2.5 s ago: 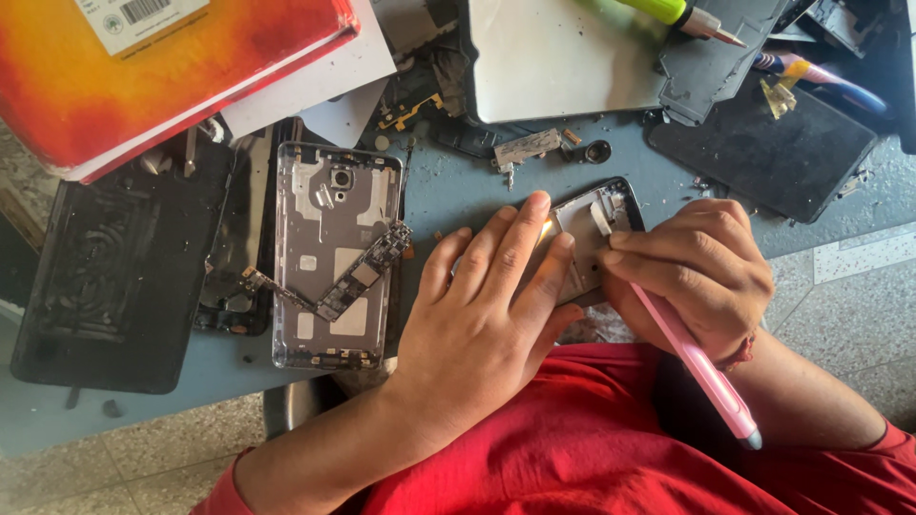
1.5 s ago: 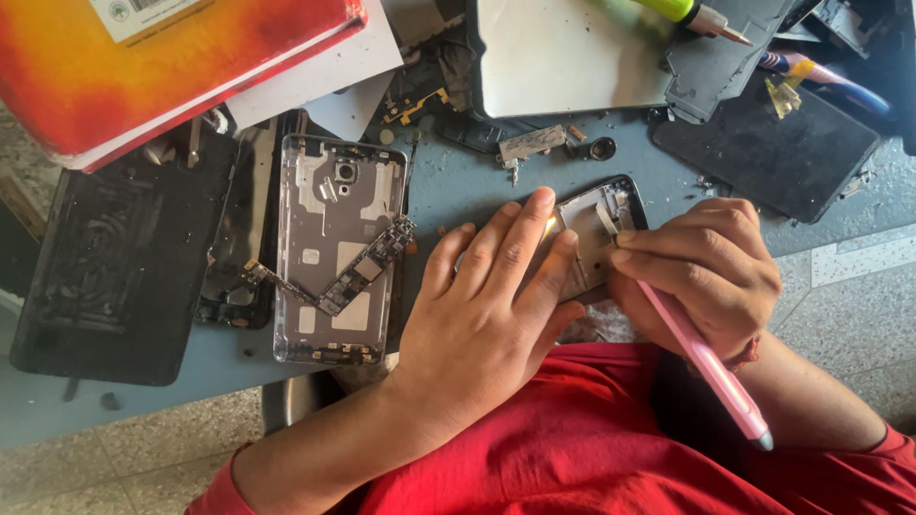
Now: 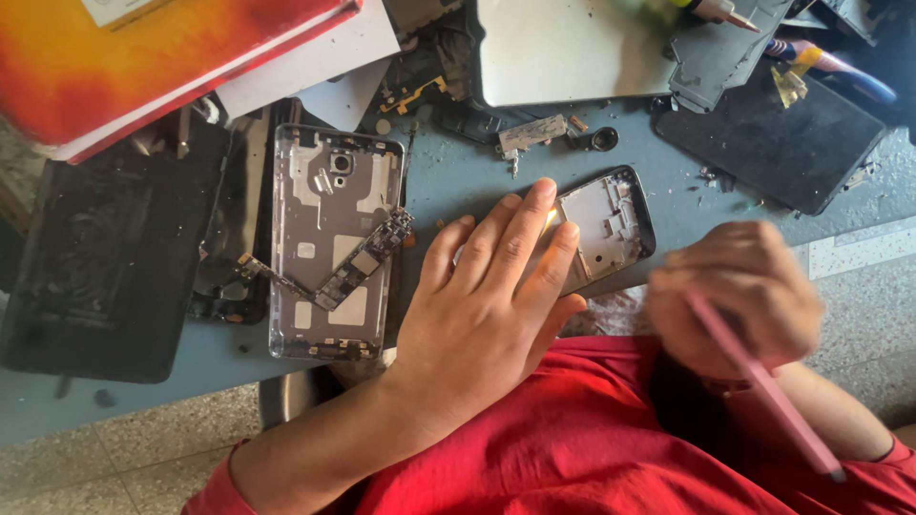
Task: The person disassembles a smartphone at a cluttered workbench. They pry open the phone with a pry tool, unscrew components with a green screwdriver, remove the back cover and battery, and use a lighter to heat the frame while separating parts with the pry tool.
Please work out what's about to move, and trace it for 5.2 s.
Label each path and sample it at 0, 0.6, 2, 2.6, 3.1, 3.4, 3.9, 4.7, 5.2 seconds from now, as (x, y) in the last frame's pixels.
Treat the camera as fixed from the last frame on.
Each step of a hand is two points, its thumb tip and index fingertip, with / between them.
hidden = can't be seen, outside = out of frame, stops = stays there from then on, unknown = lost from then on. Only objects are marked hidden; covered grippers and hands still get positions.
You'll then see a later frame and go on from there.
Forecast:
pink utility knife: (751, 369) (778, 349) (732, 375) (781, 354) (747, 365) (788, 356) (791, 332) (783, 255) (785, 259)
right hand: (656, 263)/(680, 270) (678, 256)/(706, 260) (621, 294)/(643, 292) (638, 294)/(658, 286) (625, 324)/(635, 304) (649, 301)/(666, 281) (644, 298)/(664, 286) (631, 265)/(648, 250) (631, 266)/(648, 252)

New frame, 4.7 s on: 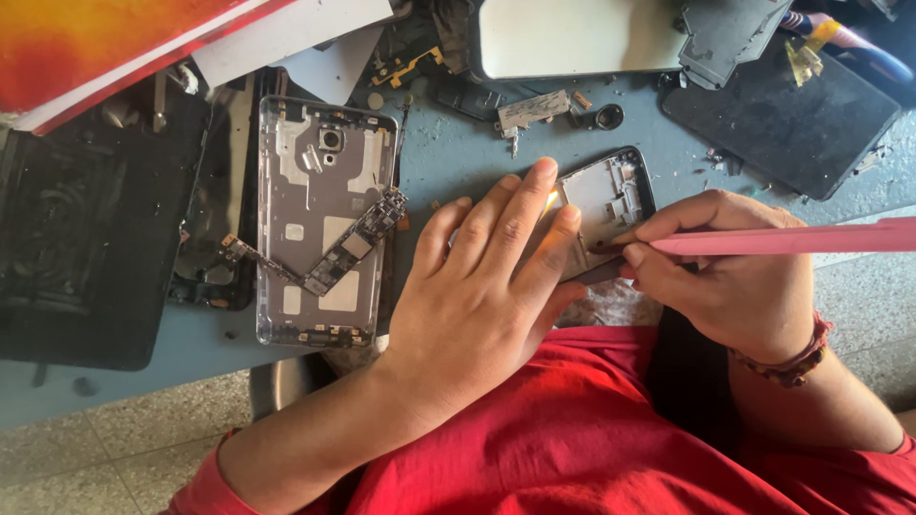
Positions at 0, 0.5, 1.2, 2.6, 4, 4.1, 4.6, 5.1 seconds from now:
pink utility knife: (787, 240) (789, 244) (789, 255) (744, 384) (763, 365) (764, 367) (722, 394) (707, 393)
right hand: (630, 250)/(648, 235) (630, 252)/(648, 237) (631, 257)/(649, 243) (632, 313)/(626, 295) (630, 293)/(638, 287) (629, 293)/(638, 287) (623, 306)/(617, 293) (606, 300)/(615, 291)

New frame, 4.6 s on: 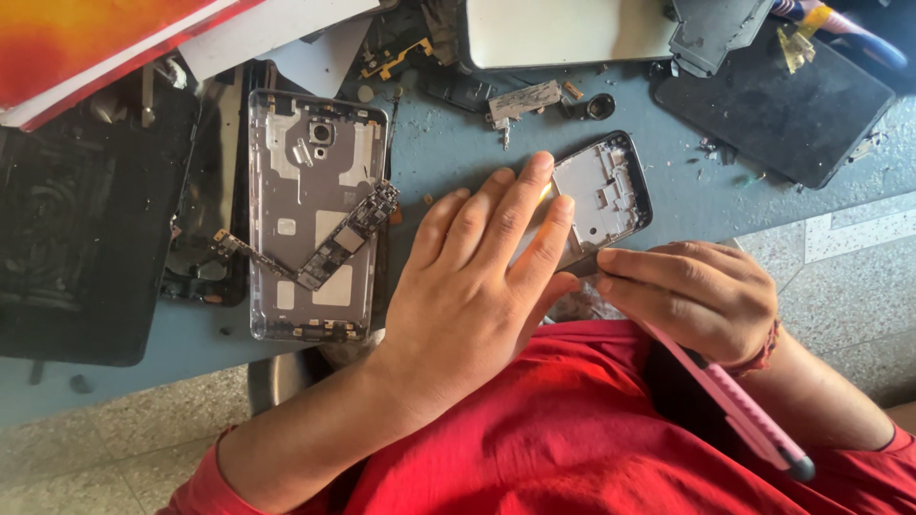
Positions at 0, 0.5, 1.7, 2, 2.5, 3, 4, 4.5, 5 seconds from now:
pink utility knife: (711, 379) (697, 379) (687, 367) (734, 348) (722, 359) (698, 375) (766, 306) (781, 321) (777, 327)
right hand: (614, 295)/(608, 281) (597, 288)/(606, 279) (590, 276)/(604, 265) (618, 258)/(632, 262) (604, 280)/(618, 277) (604, 292)/(601, 280) (622, 255)/(641, 246) (631, 287)/(655, 278) (616, 272)/(637, 269)

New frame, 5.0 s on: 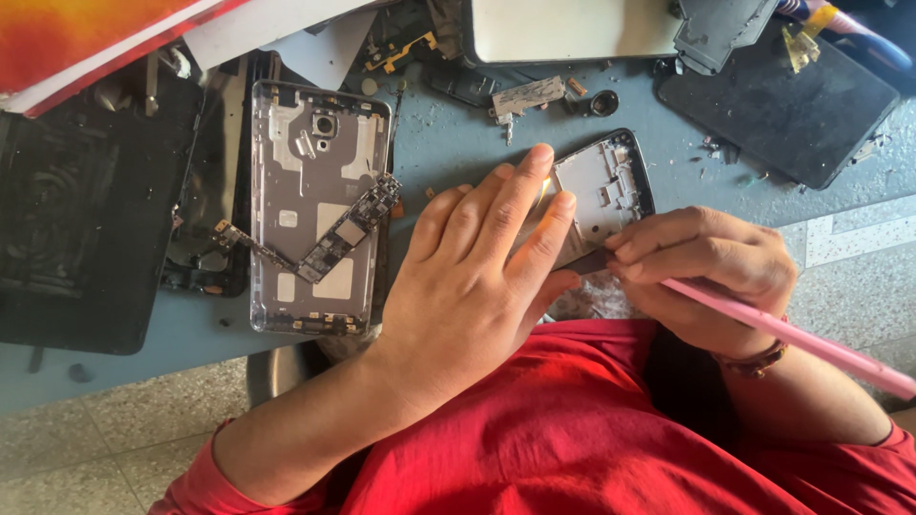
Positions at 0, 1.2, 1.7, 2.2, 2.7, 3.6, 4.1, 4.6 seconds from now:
pink utility knife: (776, 328) (743, 343) (737, 347) (749, 341) (783, 305) (847, 285) (801, 313) (761, 330)
phone frame with screen and yellow flex cable: (550, 212) (549, 213) (549, 212) (548, 213) (550, 211) (548, 211) (547, 227) (544, 233)
left hand: (574, 280)/(562, 192) (571, 272)/(561, 193) (575, 276)/(562, 194) (576, 278)/(561, 196) (575, 281)/(563, 195) (575, 273)/(562, 187) (570, 287)/(565, 199) (559, 305)/(570, 208)
right hand: (616, 271)/(636, 268) (614, 270)/(629, 272) (605, 276)/(625, 275) (609, 273)/(626, 275) (629, 254)/(658, 255) (756, 271)/(795, 262) (702, 296)/(727, 289) (647, 270)/(669, 263)

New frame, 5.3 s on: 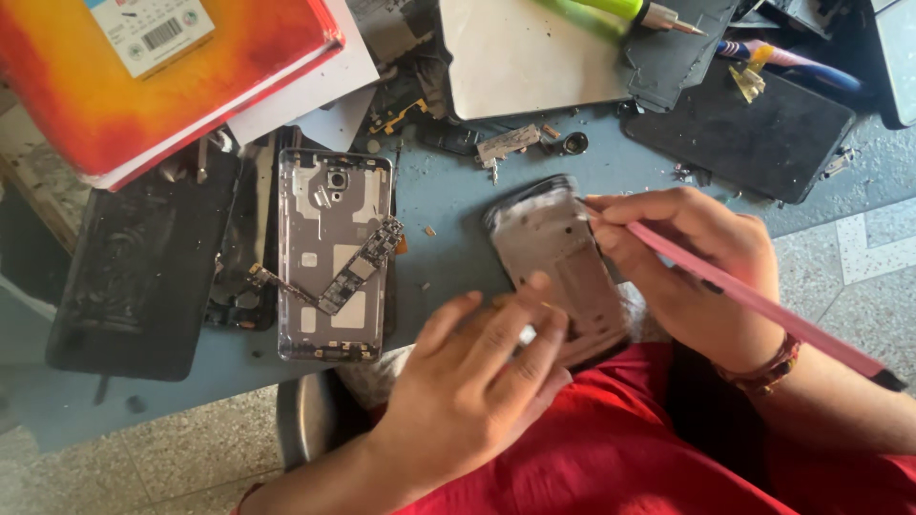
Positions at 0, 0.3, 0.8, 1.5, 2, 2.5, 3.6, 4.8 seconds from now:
pink utility knife: (744, 295) (669, 301) (773, 340) (812, 281) (812, 276) (764, 277) (768, 291) (754, 323)
phone frame with screen and yellow flex cable: (558, 272) (566, 262) (566, 245) (581, 251) (571, 228) (576, 229) (589, 233) (600, 230)
left hand: (561, 376)/(555, 322) (558, 363)/(566, 335) (548, 349)/(564, 318) (542, 331)/(541, 218) (546, 311)/(517, 208) (539, 308)/(525, 226) (548, 306)/(513, 228) (547, 305)/(525, 234)
right hand: (604, 232)/(608, 212) (556, 244)/(559, 212) (644, 272)/(657, 258) (681, 228)/(706, 218) (688, 224)/(705, 219) (632, 229)/(664, 218) (649, 225)/(658, 211) (632, 246)/(642, 240)

